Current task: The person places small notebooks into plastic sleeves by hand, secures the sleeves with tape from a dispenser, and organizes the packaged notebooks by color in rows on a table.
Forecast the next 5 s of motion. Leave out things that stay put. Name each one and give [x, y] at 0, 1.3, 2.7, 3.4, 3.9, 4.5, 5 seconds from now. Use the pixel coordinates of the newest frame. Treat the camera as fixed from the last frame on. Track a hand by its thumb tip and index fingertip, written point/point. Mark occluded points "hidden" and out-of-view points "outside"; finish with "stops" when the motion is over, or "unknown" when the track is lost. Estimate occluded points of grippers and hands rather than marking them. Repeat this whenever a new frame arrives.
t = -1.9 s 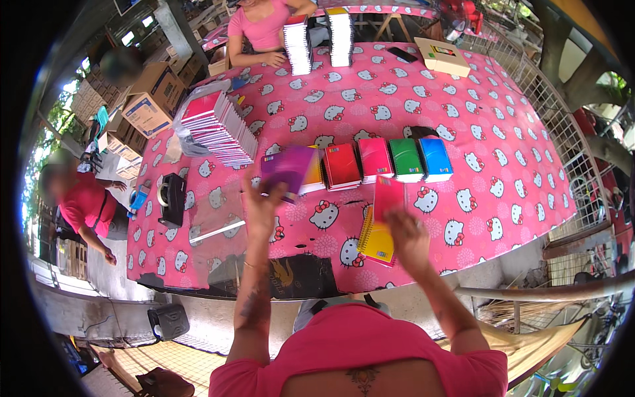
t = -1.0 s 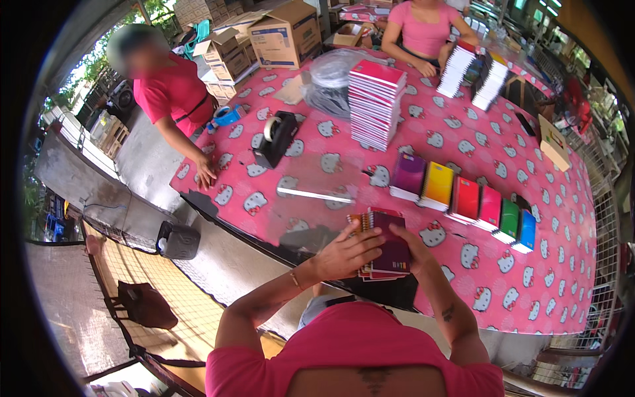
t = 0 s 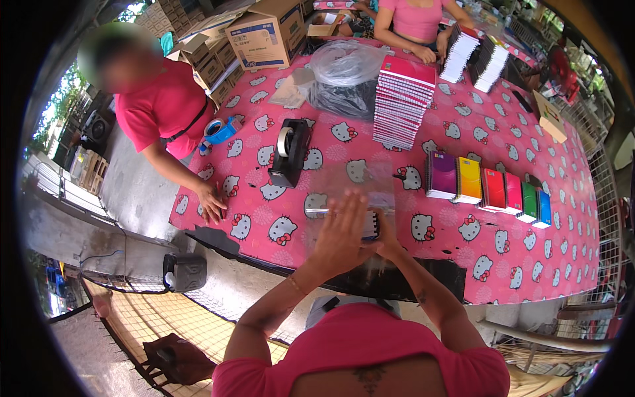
stack of small spiral notebooks: [367, 226] [349, 204] [351, 203] [350, 203] [352, 204] [349, 201] [349, 199]
clear plastic sleeve: [349, 208] [349, 208] [352, 197] [355, 194] [353, 194] stops
left hand: [372, 244]/[356, 198] [323, 193]/[322, 207] [347, 172]/[346, 171] [352, 168]/[353, 162] [351, 182]/[350, 179] [347, 210]/[348, 201] [345, 212]/[347, 198]
right hand: [352, 245]/[364, 210] [376, 195]/[374, 205] [341, 236]/[342, 214] [344, 236]/[343, 215] [345, 232]/[343, 212] [349, 228]/[348, 209] [360, 221]/[359, 202]

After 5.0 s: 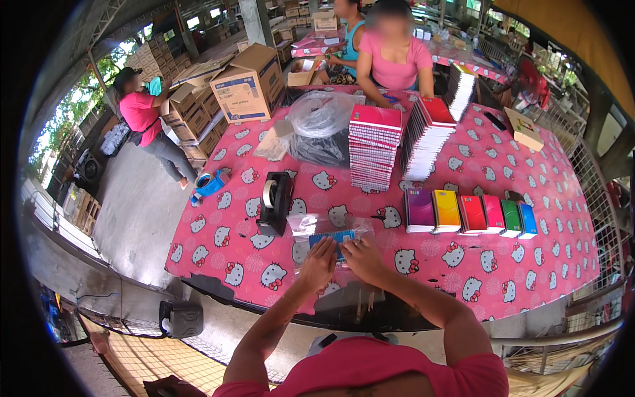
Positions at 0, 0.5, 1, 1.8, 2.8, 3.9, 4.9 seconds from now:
stack of small spiral notebooks: [332, 244] [335, 247] [331, 249] [330, 250] [337, 257] [339, 258] [341, 265]
clear plastic sleeve: [332, 238] [335, 241] [331, 244] [328, 246] [338, 255] [340, 255] [341, 262]
left hand: [330, 257]/[330, 243] [260, 218]/[261, 217] [285, 237]/[283, 240] [348, 267]/[345, 253] [259, 223]/[262, 222] [341, 244]/[345, 234] [338, 262]/[340, 249]
right hand: [345, 263]/[342, 246] [348, 267]/[344, 249] [347, 265]/[345, 250] [336, 230]/[342, 226] [327, 256]/[327, 240] [352, 273]/[346, 253] [347, 264]/[343, 249]

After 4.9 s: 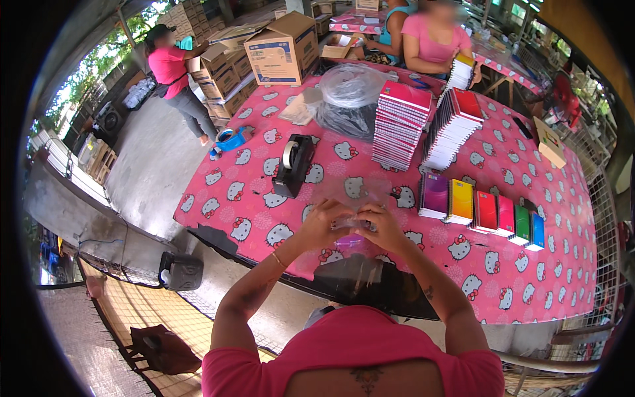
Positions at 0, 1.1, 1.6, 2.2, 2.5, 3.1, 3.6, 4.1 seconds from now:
stack of small spiral notebooks: [350, 233] [352, 229] [353, 226] [352, 225] [349, 227] [353, 235] [361, 226] [360, 235]
clear plastic sleeve: [350, 230] [352, 225] [353, 224] [353, 222] [349, 224] [353, 235] [360, 222] [359, 232]
left hand: [347, 229]/[352, 216] [345, 218]/[341, 197] [277, 185]/[279, 188] [352, 205]/[350, 195] [348, 201]/[346, 201] [359, 236]/[360, 201] [326, 220]/[315, 195] [282, 178]/[284, 178]
right hand: [356, 234]/[355, 218] [357, 216]/[359, 204] [357, 214]/[353, 202] [359, 214]/[364, 194] [355, 215]/[360, 196] [339, 247]/[327, 249] [360, 243]/[372, 215] [356, 234]/[359, 226]

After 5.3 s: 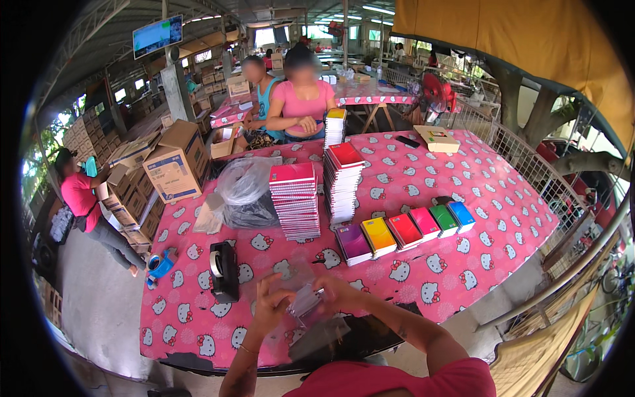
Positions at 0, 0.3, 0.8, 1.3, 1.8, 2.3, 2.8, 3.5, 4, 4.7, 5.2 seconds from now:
stack of small spiral notebooks: [306, 303] [310, 308] [308, 310] [314, 308] [315, 311] [310, 308] [304, 307] [303, 306] [302, 307] [246, 341] [211, 341]
clear plastic sleeve: [304, 300] [309, 305] [306, 306] [312, 305] [314, 309] [309, 306] [304, 305] [303, 304] [301, 305] [246, 341] [211, 341]
left hand: [291, 301]/[292, 296] [301, 298]/[303, 287] [286, 305]/[284, 297] [290, 302]/[287, 294] [298, 314]/[297, 308] [294, 301]/[290, 295] [214, 291]/[204, 287] [217, 293]/[215, 295] [291, 296]/[291, 295] [228, 337]/[212, 333] [231, 348]/[215, 327]
right hand: [319, 308]/[312, 291] [318, 320]/[302, 306] [295, 299]/[289, 294] [291, 301]/[279, 284] [306, 309]/[296, 300] [301, 299]/[296, 286] [297, 297]/[290, 288] [303, 293]/[298, 283] [300, 292]/[294, 279] [345, 285]/[342, 283] [323, 330]/[318, 314]

